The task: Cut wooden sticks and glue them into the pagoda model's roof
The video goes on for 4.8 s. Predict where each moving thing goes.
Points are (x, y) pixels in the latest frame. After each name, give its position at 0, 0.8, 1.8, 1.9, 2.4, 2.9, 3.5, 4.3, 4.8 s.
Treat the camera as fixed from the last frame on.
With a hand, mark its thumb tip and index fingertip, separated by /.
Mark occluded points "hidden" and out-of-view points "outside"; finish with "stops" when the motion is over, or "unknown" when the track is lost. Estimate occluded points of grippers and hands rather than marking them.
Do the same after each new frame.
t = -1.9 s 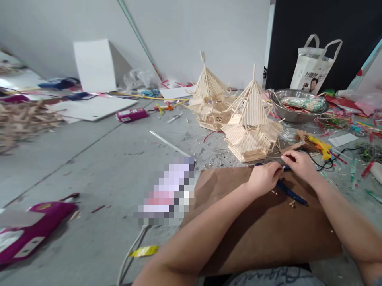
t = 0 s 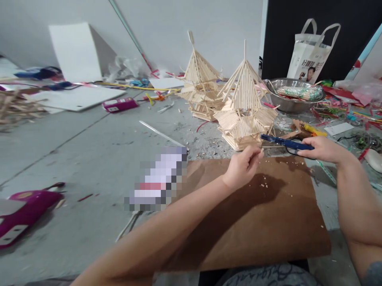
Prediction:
blue cutting pliers: (286, 143) (290, 123) (285, 147) (283, 149) (275, 158) (266, 158) stops
short thin wooden stick: (263, 148) (266, 158) (274, 169) (268, 161) (226, 107) (228, 108) (227, 105) hidden hidden
left hand: (261, 157)/(260, 159) (266, 162)/(264, 164) (268, 177)/(268, 180) (262, 162)/(262, 165) (227, 104)/(222, 113) (226, 105)/(224, 113) (226, 104)/(223, 112) (229, 110)/(229, 114) (232, 108)/(229, 113)
right hand: (298, 155)/(303, 156) (300, 141)/(302, 144) (299, 153)/(303, 155) (297, 155)/(300, 156) (282, 154)/(289, 151) (232, 115)/(230, 108) (226, 109)/(228, 107) (228, 110)/(229, 108) (232, 109)/(230, 105)

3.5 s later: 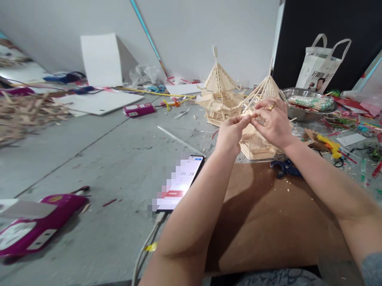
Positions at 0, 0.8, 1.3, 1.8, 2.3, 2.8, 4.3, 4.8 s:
yellow hot glue gun: (330, 145) (330, 145) (330, 145) (330, 145) (330, 145) (330, 145) (331, 145) (343, 133)
short thin wooden stick: (252, 116) hidden hidden hidden hidden hidden (244, 114) (251, 116)
left hand: (252, 115)/(248, 123) (255, 120)/(253, 124) (257, 119)/(253, 123) (256, 120)/(252, 124) (259, 119)/(254, 123) (259, 123)/(254, 123) (245, 116)/(242, 119) (249, 117)/(248, 119)
right hand: (251, 120)/(252, 118) (254, 121)/(252, 119) (257, 120)/(253, 115) (255, 121)/(251, 115) (256, 121)/(251, 116) (256, 122)/(252, 116) (331, 147)/(340, 152) (336, 143)/(339, 140)

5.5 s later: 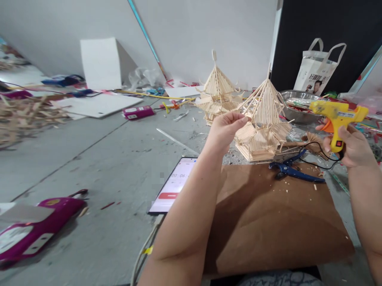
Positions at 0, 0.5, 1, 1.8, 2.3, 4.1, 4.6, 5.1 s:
yellow hot glue gun: (337, 115) (287, 120) (283, 119) (280, 118) (279, 117) (328, 147) hidden hidden
left hand: (248, 120)/(247, 121) (249, 120)/(247, 122) (249, 121)/(247, 123) (249, 121)/(247, 123) (249, 120)/(247, 123) (249, 123)/(250, 125) (251, 124)/(251, 127) (251, 125)/(252, 129)
right hand: (338, 127)/(327, 125) (293, 129)/(284, 132) (286, 128)/(282, 131) (283, 128)/(286, 136) (283, 126)/(283, 131) (322, 136)/(322, 147) (290, 122)/(289, 125) (248, 108)/(247, 113)

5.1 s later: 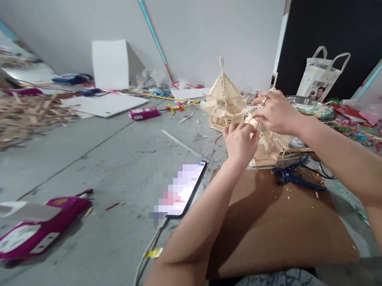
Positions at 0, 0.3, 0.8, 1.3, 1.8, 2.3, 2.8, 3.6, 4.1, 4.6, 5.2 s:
left hand: (256, 132)/(257, 136) (256, 131)/(257, 135) (257, 131)/(256, 133) (258, 130)/(255, 134) (261, 130)/(260, 133) (262, 130)/(259, 132) (262, 129)/(259, 131) stops
right hand: (255, 116)/(253, 120) (254, 119)/(253, 122) (255, 121)/(252, 125) (256, 122)/(254, 127) (256, 125)/(255, 128) (256, 124)/(255, 128) (255, 123)/(255, 127) (283, 115)/(282, 111) stops

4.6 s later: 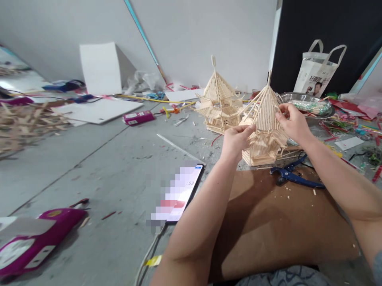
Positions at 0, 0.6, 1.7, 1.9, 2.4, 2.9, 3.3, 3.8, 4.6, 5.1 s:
left hand: (256, 125)/(255, 131) (255, 127)/(254, 130) (256, 128)/(255, 129) (256, 129)/(254, 130) (256, 131)/(254, 131) (256, 131)/(254, 132) (257, 131)/(252, 133) (257, 136)/(252, 141) (300, 168)/(292, 178) (282, 177)/(275, 186)
right hand: (277, 115)/(277, 109) (277, 116)/(276, 110) (277, 116)/(276, 109) (277, 116)/(276, 109) (277, 116)/(277, 110) (277, 116)/(276, 110) (277, 116)/(276, 110) (277, 115)/(277, 109) (296, 155)/(292, 149) (289, 166)/(284, 162)

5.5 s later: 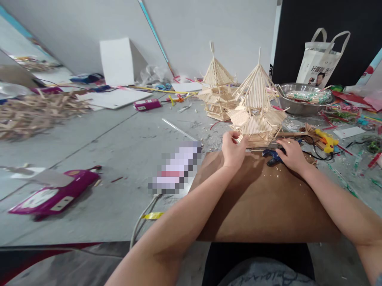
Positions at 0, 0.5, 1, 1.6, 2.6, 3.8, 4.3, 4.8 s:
wooden stick pagoda model with unfinished roof: (257, 110) (257, 109) (253, 110) (250, 109) (250, 107) (257, 111) (255, 113) (248, 113)
left hand: (246, 138)/(239, 138) (249, 139)/(246, 142) (239, 138)/(240, 138) (234, 137)/(233, 137) (235, 136)/(233, 139) (247, 142)/(245, 144) (237, 137)/(237, 137) (225, 136)/(226, 133)
right hand: (277, 149)/(275, 143) (271, 159)/(269, 153) (282, 155)/(276, 149) (278, 152)/(276, 149) (275, 152)/(275, 148) (276, 152)/(276, 147) stops

